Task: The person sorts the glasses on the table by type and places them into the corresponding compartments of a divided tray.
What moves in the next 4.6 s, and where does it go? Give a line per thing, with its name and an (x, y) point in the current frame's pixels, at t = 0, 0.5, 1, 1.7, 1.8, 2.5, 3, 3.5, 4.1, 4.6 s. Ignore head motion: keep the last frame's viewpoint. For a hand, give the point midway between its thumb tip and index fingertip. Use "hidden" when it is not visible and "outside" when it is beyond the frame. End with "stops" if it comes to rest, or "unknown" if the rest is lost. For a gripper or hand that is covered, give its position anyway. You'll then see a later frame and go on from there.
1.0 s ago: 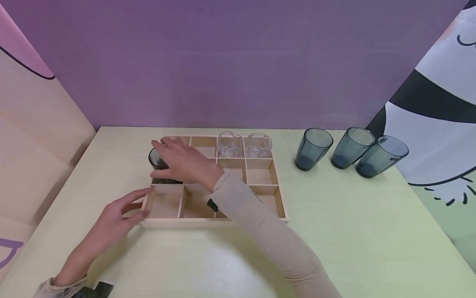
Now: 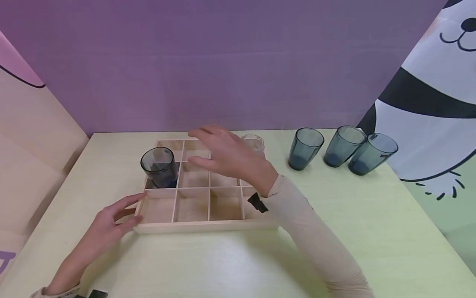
blue-gray glass tumbler: (306, 149) (306, 149) (306, 149) (306, 149) (306, 149) (304, 149) (303, 150) (301, 150) (296, 146) (291, 148)
right hand: (200, 148) (229, 154) (261, 146) (297, 132) (300, 132) (300, 137) (301, 138) (299, 135) (293, 133) (286, 136)

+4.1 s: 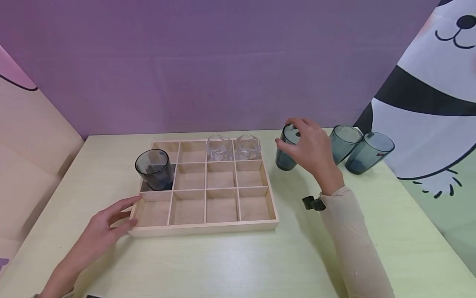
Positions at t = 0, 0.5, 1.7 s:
blue-gray glass tumbler: (291, 147) (285, 150) (257, 157)
right hand: (289, 133) (282, 136) (252, 145)

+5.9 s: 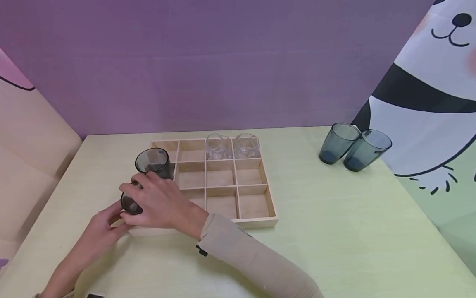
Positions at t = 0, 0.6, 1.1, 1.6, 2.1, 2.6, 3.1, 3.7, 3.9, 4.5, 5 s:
blue-gray glass tumbler: (338, 144) (338, 144) (338, 144) (338, 144) (338, 144) (338, 144) (338, 144) (338, 144) (339, 143) (332, 147) (323, 145)
right hand: (138, 199) (141, 202) (167, 198) (217, 170) (267, 141) (307, 127) (323, 124) (344, 123) (341, 125) (333, 133) (327, 132)

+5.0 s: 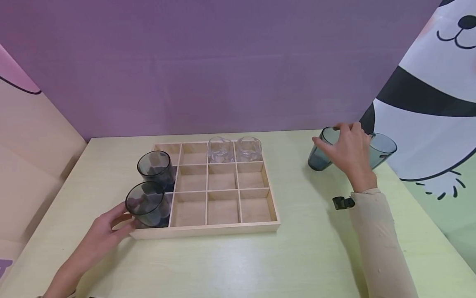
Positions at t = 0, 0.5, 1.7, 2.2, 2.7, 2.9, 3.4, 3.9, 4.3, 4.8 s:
blue-gray glass tumbler: (326, 149) (311, 154) (298, 159) (289, 163) (275, 166) (268, 167) (249, 165) (232, 161) (222, 163) (222, 165)
right hand: (330, 136) (315, 137) (297, 143) (290, 147) (276, 149) (271, 150) (253, 150) (234, 149) (224, 151) (223, 155)

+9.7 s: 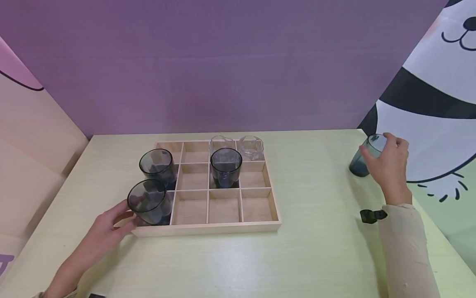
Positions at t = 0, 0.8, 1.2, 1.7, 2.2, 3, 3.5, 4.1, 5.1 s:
blue-gray glass tumbler: (371, 156) (366, 159) (359, 157) (351, 155) (342, 158) (331, 163) (321, 168) (304, 176) (263, 190)
right hand: (379, 140) (372, 143) (366, 142) (359, 139) (346, 143) (334, 149) (324, 153) (306, 163) (262, 178)

